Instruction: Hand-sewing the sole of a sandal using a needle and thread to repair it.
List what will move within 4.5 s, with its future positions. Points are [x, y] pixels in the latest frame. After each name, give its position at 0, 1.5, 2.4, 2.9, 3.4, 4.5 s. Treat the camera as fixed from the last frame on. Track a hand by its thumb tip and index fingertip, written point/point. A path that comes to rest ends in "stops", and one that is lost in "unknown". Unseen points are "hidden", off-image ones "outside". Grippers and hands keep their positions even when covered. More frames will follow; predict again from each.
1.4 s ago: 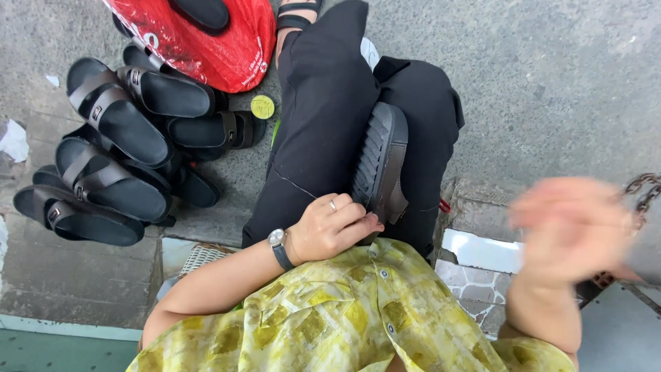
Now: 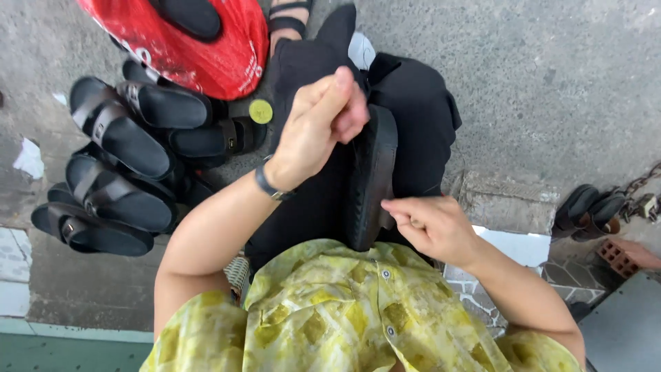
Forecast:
black sandal with brown straps: [372, 176] [372, 175] [375, 184] [376, 188] [370, 183] [374, 175]
wooden-handled sewing awl: [415, 221] hidden [421, 211] [417, 211] [408, 212] [397, 202]
thin dark sewing thread: [360, 153] [281, 194] [288, 195] [402, 102] [337, 150] [273, 185]
left hand: [339, 73]/[353, 117] [367, 201]/[362, 190] [366, 216]/[350, 226] [357, 167]/[384, 188] [313, 88]/[332, 123] [352, 234]/[355, 226]
right hand: [401, 217]/[389, 205] [432, 212]/[432, 218] [402, 228]/[406, 176] [404, 214]/[397, 183] [398, 219]/[394, 189] [394, 206]/[391, 188]

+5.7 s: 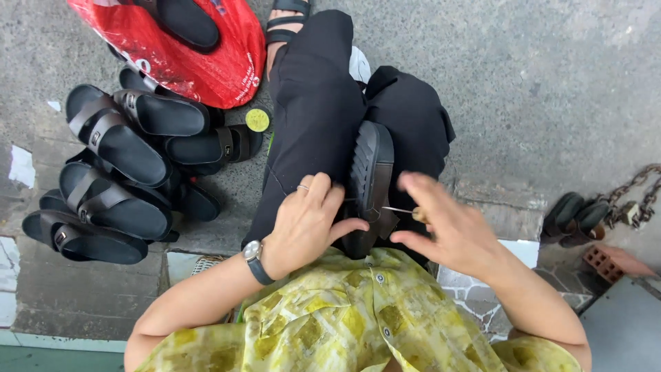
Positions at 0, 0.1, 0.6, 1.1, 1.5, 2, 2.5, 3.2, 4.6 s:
wooden-handled sewing awl: [416, 214] [413, 214] [396, 213] [407, 207] [388, 199] [417, 203] [392, 212] hidden [388, 193]
thin dark sewing thread: [279, 184] [289, 192] [328, 151] [289, 159] [271, 166] [265, 194] [285, 189] [406, 215] [285, 142]
left hand: [366, 222]/[337, 192] [362, 219]/[353, 227] [314, 86]/[300, 106] [362, 214]/[359, 164] [366, 210]/[352, 180] [353, 198]/[353, 191] [371, 215]/[356, 231] [359, 216]/[338, 180] [364, 210]/[360, 168]
right hand: [396, 233]/[406, 175] [406, 225]/[392, 209] [397, 221]/[383, 193] [408, 210]/[378, 189] [385, 200]/[379, 190] [413, 206]/[392, 197] [404, 218]/[396, 211] [500, 212]/[509, 165] [387, 196]/[370, 184]

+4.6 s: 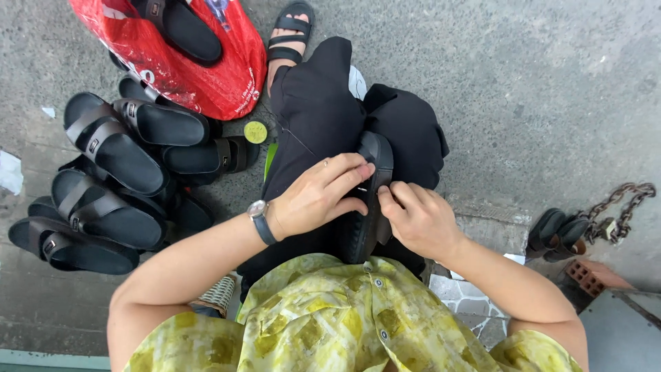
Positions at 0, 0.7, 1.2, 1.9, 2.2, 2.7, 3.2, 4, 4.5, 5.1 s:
wooden-handled sewing awl: [393, 195] [461, 208] [437, 213] [402, 221] [419, 205] [393, 196] [426, 204] [446, 203] [423, 214] [425, 202]
thin dark sewing thread: [297, 142] [292, 189] [301, 186] [365, 159] [339, 157] [297, 154] [291, 188] [303, 185] [368, 156] [329, 146]
left hand: [370, 210]/[369, 169] [378, 214]/[390, 177] [379, 216]/[373, 221] [356, 69]/[368, 122] [358, 193]/[371, 152] [377, 213]/[374, 169] [365, 208]/[366, 190] [380, 218]/[376, 186] [367, 61]/[375, 101] [373, 205]/[372, 168]
right hand: [391, 198]/[375, 187] [457, 205]/[427, 182] [526, 213]/[533, 209] [404, 209]/[389, 202] [415, 207]/[393, 191] [396, 199]/[385, 187] [418, 208]/[394, 184] [432, 208]/[438, 170] [403, 212]/[397, 206] [421, 205]/[393, 185]

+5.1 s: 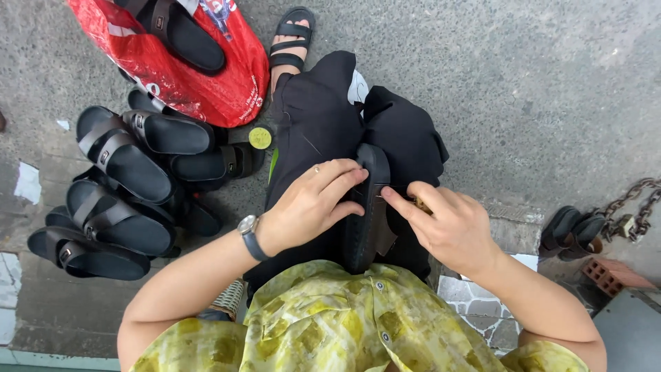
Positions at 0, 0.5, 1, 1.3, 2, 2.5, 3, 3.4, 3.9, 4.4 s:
wooden-handled sewing awl: [418, 204] [393, 197] [462, 215] [393, 210] [406, 214] [415, 218] [417, 198] [390, 196] [393, 198] [439, 220]
thin dark sewing thread: [317, 153] [281, 147] [297, 177] [303, 183] [414, 189] [356, 150] [325, 164] [302, 175] [274, 189] [291, 184]
left hand: [365, 209]/[362, 173] [359, 228]/[345, 223] [378, 208]/[396, 188] [375, 211]/[362, 226] [368, 217]/[340, 193] [346, 59]/[360, 99] [362, 213]/[362, 172] [370, 214]/[366, 173] [347, 206]/[359, 203] [369, 216]/[382, 209]
right hand: [414, 207]/[385, 188] [391, 204]/[387, 184] [462, 215]/[424, 198] [405, 214]/[397, 209] [448, 206]/[444, 157] [398, 212]/[390, 205] [413, 200]/[385, 185] [401, 202]/[382, 183] [392, 201]/[393, 186] [435, 230]/[407, 215]

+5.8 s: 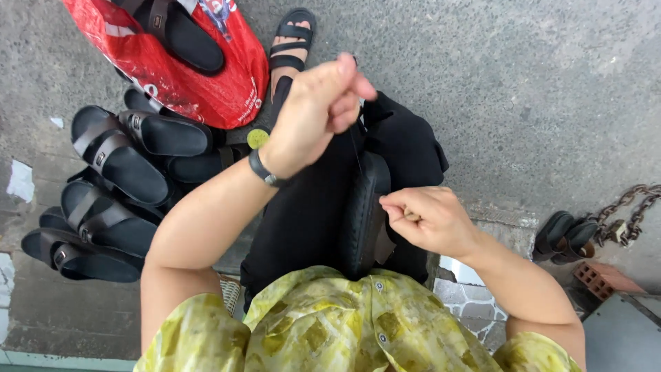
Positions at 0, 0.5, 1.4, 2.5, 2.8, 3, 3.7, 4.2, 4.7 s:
black sandal with brown straps: [367, 215] [364, 217] [368, 213] [396, 211] [397, 212] [398, 213] [380, 215] [375, 215] [376, 211]
wooden-handled sewing awl: [411, 215] [422, 198] [408, 192] [431, 221] [434, 208] [427, 202] [411, 201] [397, 199] [447, 202]
thin dark sewing thread: [357, 153] [297, 143] [286, 191] [360, 160] [384, 150] [355, 147] [360, 174] [364, 198] [404, 196]
left hand: [342, 60]/[365, 96] [362, 210]/[363, 175] [359, 203]/[354, 184] [387, 197]/[389, 209] [392, 50]/[399, 99] [357, 67]/[354, 104] [385, 209]/[387, 171] [355, 209]/[367, 209] [384, 211]/[384, 181]
right hand: [392, 209]/[389, 203] [416, 202]/[383, 186] [401, 197]/[390, 181] [427, 210]/[417, 209] [416, 202]/[409, 206] [419, 209]/[414, 186] [413, 207]/[394, 190] [397, 206]/[395, 189] [454, 215]/[421, 189]

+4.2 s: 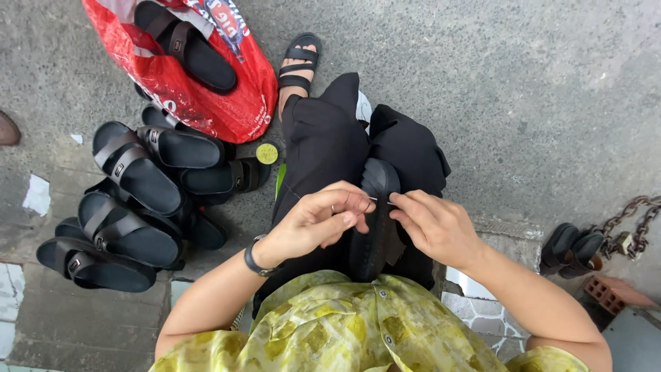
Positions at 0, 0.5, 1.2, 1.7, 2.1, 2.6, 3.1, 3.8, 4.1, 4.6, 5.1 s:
wooden-handled sewing awl: [396, 204] [444, 206] [413, 209] [433, 202] [433, 216] [429, 200] [440, 216] [433, 219] [413, 209] [423, 222] [489, 203]
thin dark sewing thread: [362, 202] [401, 201] [301, 194] [358, 199] [411, 197] [407, 198] [401, 201] [362, 195] [361, 193] [360, 189] [343, 176]
left hand: [353, 212]/[365, 212] [383, 215]/[381, 185] [367, 210]/[359, 189] [345, 209]/[329, 227] [383, 207]/[378, 168] [386, 216]/[377, 179] [386, 216]/[376, 175] [346, 198]/[359, 214] [344, 197]/[372, 201] [377, 207]/[347, 189] [307, 161]/[308, 193]
right hand: [396, 211]/[393, 194] [452, 219]/[418, 194] [395, 208]/[393, 195] [404, 198]/[407, 189] [415, 205]/[415, 190] [426, 203]/[418, 197] [425, 213]/[416, 207] [414, 215]/[406, 198] [395, 216]/[403, 192] [405, 205]/[398, 209] [470, 192]/[474, 182]

